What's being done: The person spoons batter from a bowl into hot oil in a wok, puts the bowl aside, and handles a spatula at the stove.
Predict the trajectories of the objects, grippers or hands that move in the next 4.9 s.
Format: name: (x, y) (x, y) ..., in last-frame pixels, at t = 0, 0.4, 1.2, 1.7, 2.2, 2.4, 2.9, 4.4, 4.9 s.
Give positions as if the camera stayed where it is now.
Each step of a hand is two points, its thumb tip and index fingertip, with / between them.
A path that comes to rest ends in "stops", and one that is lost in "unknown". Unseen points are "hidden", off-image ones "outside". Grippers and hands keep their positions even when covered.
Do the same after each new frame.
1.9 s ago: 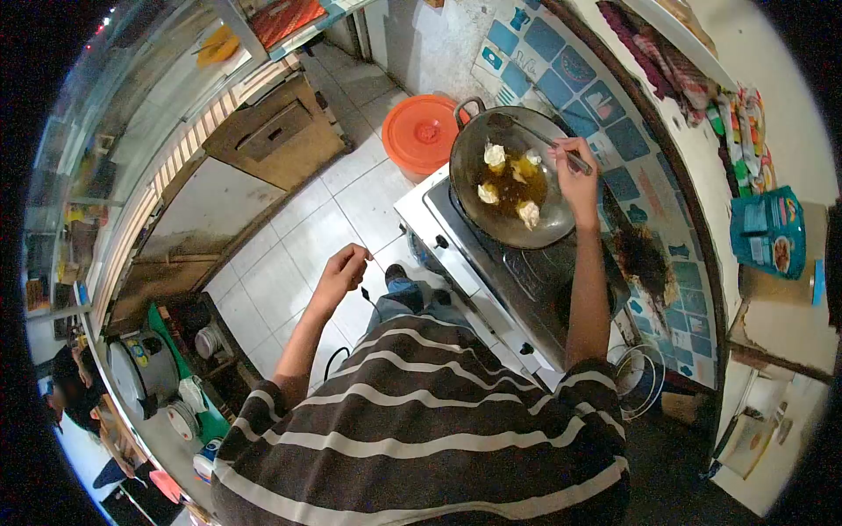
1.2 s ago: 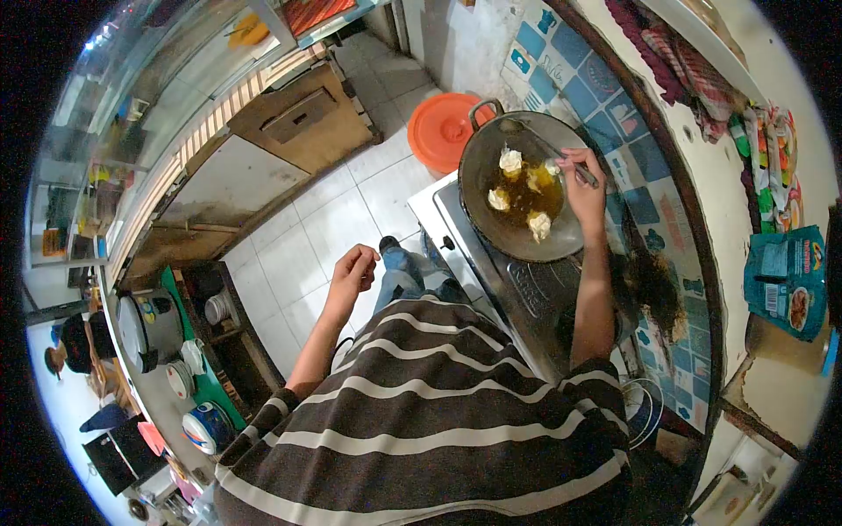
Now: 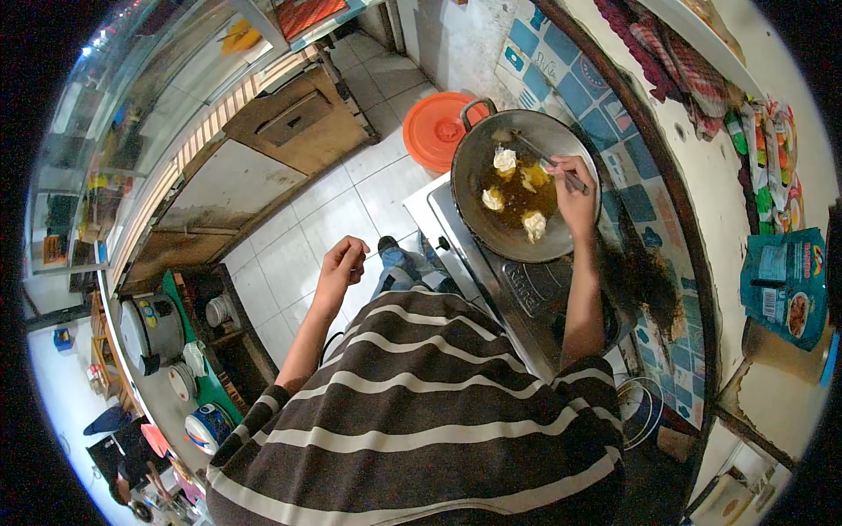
metal spatula: (538, 153) (542, 155) (533, 156) (537, 156) (535, 160) (540, 165) (539, 165) (532, 154) (545, 172)
left hand: (359, 244)/(366, 255) (359, 248)/(366, 259) (352, 257)/(361, 268) (357, 261)/(365, 271) (356, 260)/(365, 271) (353, 261)/(362, 272) (359, 256)/(366, 268) unknown
right hand: (556, 169)/(558, 167) (558, 174)/(561, 174) (552, 174)/(554, 173) (556, 171)/(558, 173) (553, 174)/(555, 173) (556, 178)/(558, 173) (551, 182)/(553, 182) (550, 169)/(553, 171) (565, 188)/(568, 188)

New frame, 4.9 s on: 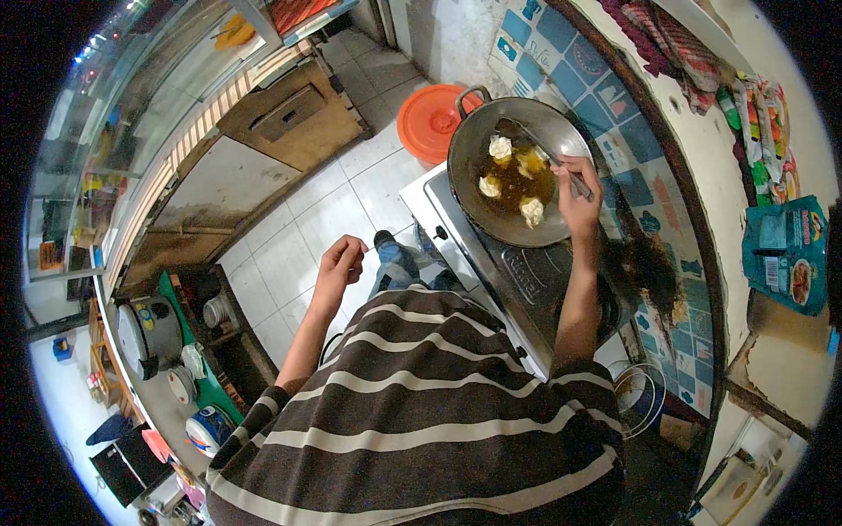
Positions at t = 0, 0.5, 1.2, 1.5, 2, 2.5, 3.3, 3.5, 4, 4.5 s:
metal spatula: (542, 153) (544, 162) (562, 211) (557, 204) (523, 228) (488, 212) (502, 288) (525, 345) (569, 385) (599, 400)
long black-handled knife: (709, 484) (709, 484) (709, 484) (709, 484) (709, 484) (709, 484) (732, 452) (731, 452) (715, 495) (602, 489)
left hand: (356, 242)/(365, 253) (363, 244)/(371, 256) (401, 225)/(404, 237) (383, 206)/(388, 219) (486, 240)/(486, 264) (472, 241)/(475, 251) (465, 314)/(456, 324) (489, 367)/(480, 375) (529, 401)/(516, 404) (573, 405)/(561, 405)
right hand: (562, 168)/(565, 168) (570, 180)/(570, 182) (593, 209)/(587, 219) (592, 202)/(586, 210) (537, 268)/(529, 276) (447, 263)/(462, 267) (710, 485)/(718, 485) (711, 478)/(718, 479) (691, 518)/(697, 519) (578, 499)/(569, 493)

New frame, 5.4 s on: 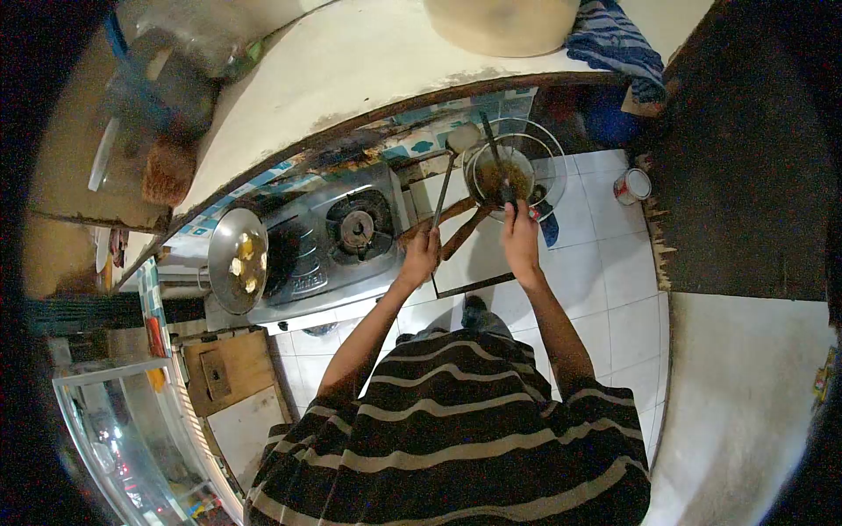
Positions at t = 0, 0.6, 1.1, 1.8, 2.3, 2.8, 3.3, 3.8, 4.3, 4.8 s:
metal spatula: (442, 195) (438, 196) (393, 226) (308, 300) (270, 373) (267, 458) (275, 495) (224, 384) (236, 288) (238, 263)
long black-handled knife: (499, 164) (524, 182) (525, 191) (349, 65) (334, 42) stops
left hand: (437, 230)/(434, 233) (432, 231)/(432, 236) (393, 266)/(394, 276) (321, 333)/(331, 338) (289, 399)/(304, 401) (279, 460)/(285, 450) (292, 499)/(293, 491) (261, 455)/(267, 455) (235, 401)/(246, 403) (228, 386)/(232, 386)
right hand: (508, 206)/(514, 206) (526, 211)/(533, 208) (533, 224)/(538, 225) (351, 131)/(369, 91) (278, 119)/(281, 63) (293, 455)/(293, 446) (286, 485)/(294, 486) (242, 384)/(249, 388) (256, 297)/(262, 303) (260, 280)/(262, 272)

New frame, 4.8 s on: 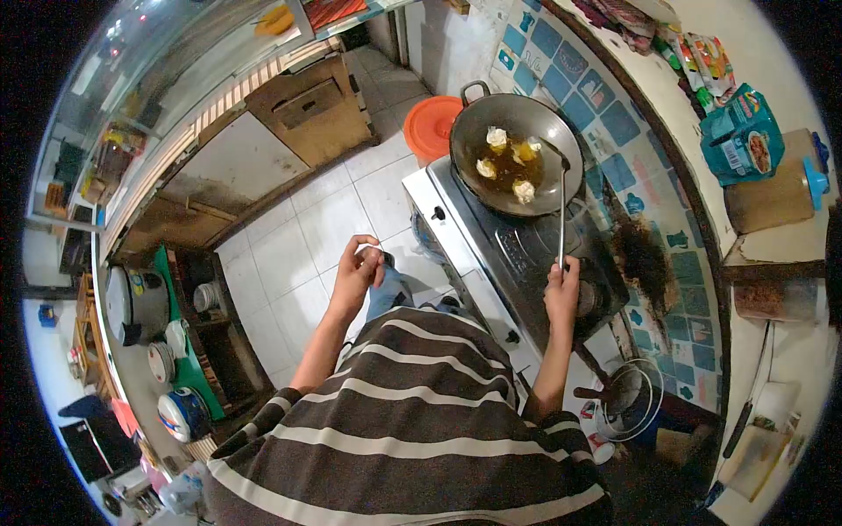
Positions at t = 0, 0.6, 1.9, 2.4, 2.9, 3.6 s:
metal spatula: (563, 217) (527, 178) (617, 415) (616, 400) (615, 398) (609, 396)
left hand: (376, 245)/(379, 249) (324, 148)/(318, 169) (465, 277)/(448, 285) (494, 351)/(481, 359) (496, 369)/(484, 379) (500, 375)/(488, 385)
right hand: (555, 266)/(559, 261) (507, 220)/(512, 223) (602, 431)/(595, 428) (612, 402)/(610, 400) (606, 392)/(601, 392) (594, 384)/(594, 388)

